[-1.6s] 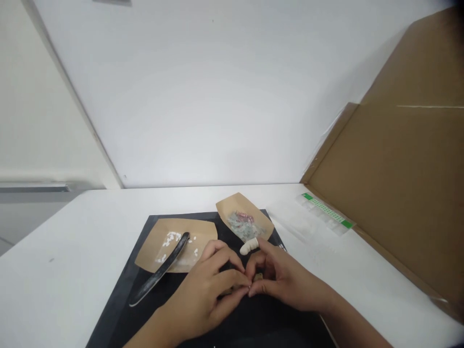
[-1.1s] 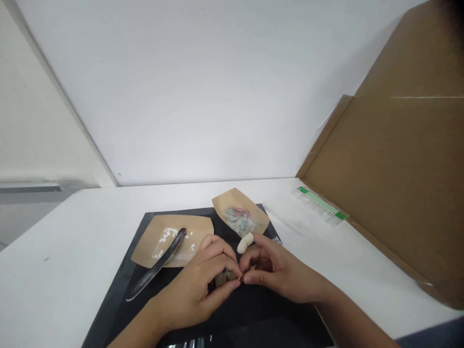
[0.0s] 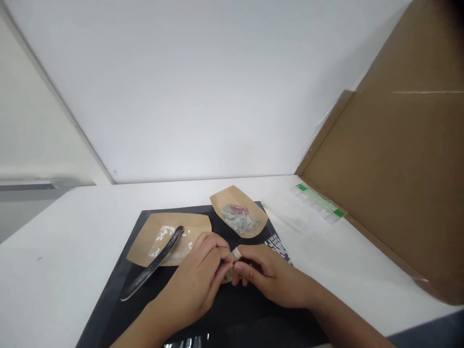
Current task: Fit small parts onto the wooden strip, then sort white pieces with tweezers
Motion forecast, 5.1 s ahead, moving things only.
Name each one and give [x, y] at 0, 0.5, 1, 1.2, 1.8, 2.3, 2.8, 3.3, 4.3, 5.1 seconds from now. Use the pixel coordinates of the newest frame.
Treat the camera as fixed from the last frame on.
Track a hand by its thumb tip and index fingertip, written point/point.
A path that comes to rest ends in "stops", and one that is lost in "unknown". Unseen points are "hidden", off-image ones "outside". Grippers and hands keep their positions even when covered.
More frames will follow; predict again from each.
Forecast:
left hand: [226, 263]/[233, 266] [226, 262]/[236, 253] [226, 258]/[235, 253] [225, 261]/[234, 257] [225, 263]/[233, 258] [224, 264]/[227, 267] [222, 264]/[222, 275] [221, 266]/[216, 279] [226, 268]/[230, 267] [226, 264]/[229, 271]
right hand: [234, 266]/[239, 281] [238, 254]/[245, 272] [237, 256]/[247, 273] [237, 258]/[248, 272] [238, 258]/[248, 277] [231, 260]/[243, 280] [229, 262]/[245, 284] [228, 265]/[246, 286] [236, 252]/[248, 278] [234, 256]/[247, 279]

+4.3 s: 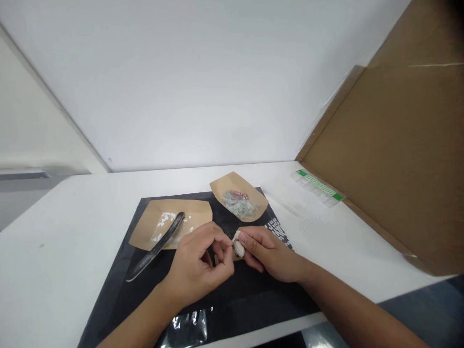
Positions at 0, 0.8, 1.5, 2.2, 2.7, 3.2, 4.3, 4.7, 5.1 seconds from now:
left hand: [228, 249]/[232, 249] [228, 246]/[232, 252] [230, 243]/[233, 236] [230, 246]/[236, 243] [228, 244]/[235, 236] [228, 238]/[233, 235] [226, 238]/[230, 239] [223, 239]/[227, 242] [223, 241]/[224, 246]
right hand: [238, 234]/[249, 258] [236, 238]/[248, 259] [235, 237]/[240, 244] [241, 246]/[240, 250] [240, 238]/[243, 245] [241, 234]/[240, 235] [236, 237]/[244, 249] stops

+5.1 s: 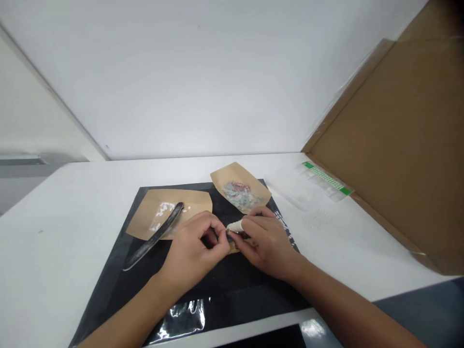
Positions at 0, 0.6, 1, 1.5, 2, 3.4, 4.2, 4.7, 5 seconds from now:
small white adhesive tab: [227, 231] [229, 233] [230, 235] [238, 227] [258, 237] [256, 245] [254, 241] hidden hidden
left hand: [222, 234]/[223, 239] [230, 240]/[226, 239] [229, 243]/[226, 242] [198, 212]/[199, 216] [189, 211]/[190, 215] [246, 265]/[245, 234] [240, 251]/[240, 238] stops
right hand: [234, 231]/[241, 240] [233, 230]/[238, 236] [234, 232]/[235, 236] [241, 226]/[240, 227] [260, 237]/[261, 238] [258, 243]/[260, 246] [256, 240]/[258, 244] [253, 247]/[249, 233] [250, 245]/[248, 228]

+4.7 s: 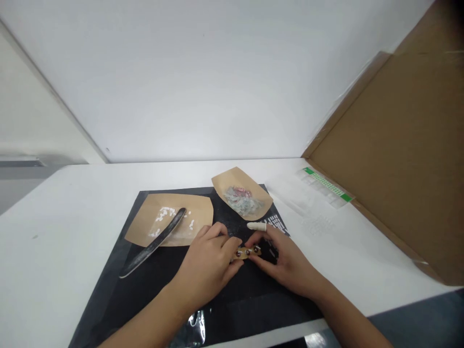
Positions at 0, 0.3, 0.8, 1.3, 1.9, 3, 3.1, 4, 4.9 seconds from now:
wooden strip with metal studs: [243, 253] [241, 253] [240, 254] [241, 254] [241, 257] [243, 262] [243, 261] [244, 262] [240, 264]
left hand: [241, 258]/[241, 246] [241, 259]/[241, 247] [241, 259]/[241, 248] [243, 263]/[240, 248] [243, 266]/[240, 251] [236, 265]/[237, 265] [237, 265]/[236, 266] [239, 254]/[240, 262] [239, 259]/[244, 257]
right hand: [255, 255]/[251, 240] [251, 253]/[250, 235] [250, 251]/[251, 232] [251, 255]/[250, 236] [252, 261]/[250, 239] [253, 265]/[254, 253] [253, 265]/[254, 253] [255, 267]/[254, 254] [255, 268]/[256, 254]

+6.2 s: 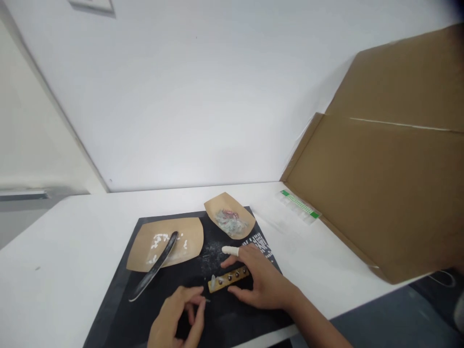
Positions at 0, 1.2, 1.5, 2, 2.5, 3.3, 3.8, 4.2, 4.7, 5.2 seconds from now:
curved black nail file: [157, 266] [157, 266] [157, 266] [157, 266] [157, 266] [157, 266] [161, 259] [171, 250] [196, 238] [197, 237]
clear artificial nail tip: [206, 301] hidden hidden hidden [204, 290] [198, 305] [214, 230] [215, 232] [213, 226] [208, 229]
left hand: [203, 305]/[203, 287] [205, 301]/[213, 284] [204, 299]/[212, 283] [205, 299]/[212, 283] [198, 298]/[201, 286] [183, 326]/[197, 298] [162, 266]/[154, 263] [165, 253]/[162, 256] [194, 240]/[194, 246] [195, 240]/[202, 229]
right hand: [235, 292]/[227, 265] [225, 283]/[225, 273] [224, 284]/[223, 269] [224, 290]/[218, 264] [233, 283]/[233, 259] [205, 291]/[202, 296] [218, 227]/[219, 231] [220, 229]/[216, 234] [217, 225]/[215, 227] [212, 228]/[211, 226]

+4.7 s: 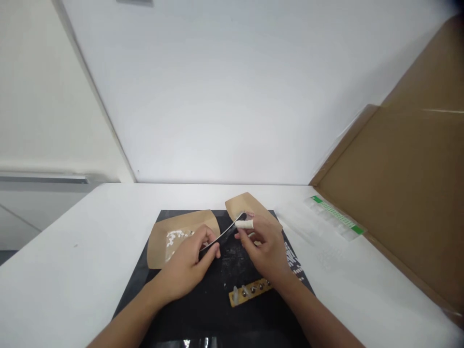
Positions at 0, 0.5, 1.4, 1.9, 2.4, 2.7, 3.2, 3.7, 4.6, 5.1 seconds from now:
curved black nail file: [218, 241] [219, 239] [221, 228] [217, 228] [220, 227] [221, 226] [220, 226] [219, 222] [203, 225] [192, 236]
clear artificial nail tip: [236, 230] [231, 232] [228, 229] [222, 231] [224, 230] [228, 224] [224, 230] [232, 223] [229, 237] [227, 243]
left hand: [216, 243]/[215, 249] [217, 243]/[224, 231] [215, 241]/[222, 233] [212, 241]/[220, 233] [213, 240]/[221, 232] [213, 240]/[222, 232] [211, 242]/[219, 234] [209, 238]/[215, 227] [198, 229]/[199, 227] [223, 246]/[227, 244]
right hand: [241, 230]/[239, 231] [236, 232]/[234, 230] [233, 228]/[233, 232] [229, 228]/[228, 234] [230, 228]/[230, 235] [231, 228]/[230, 235] [229, 232]/[230, 241] [233, 226]/[235, 227] [232, 238]/[239, 242] [235, 246]/[241, 257]

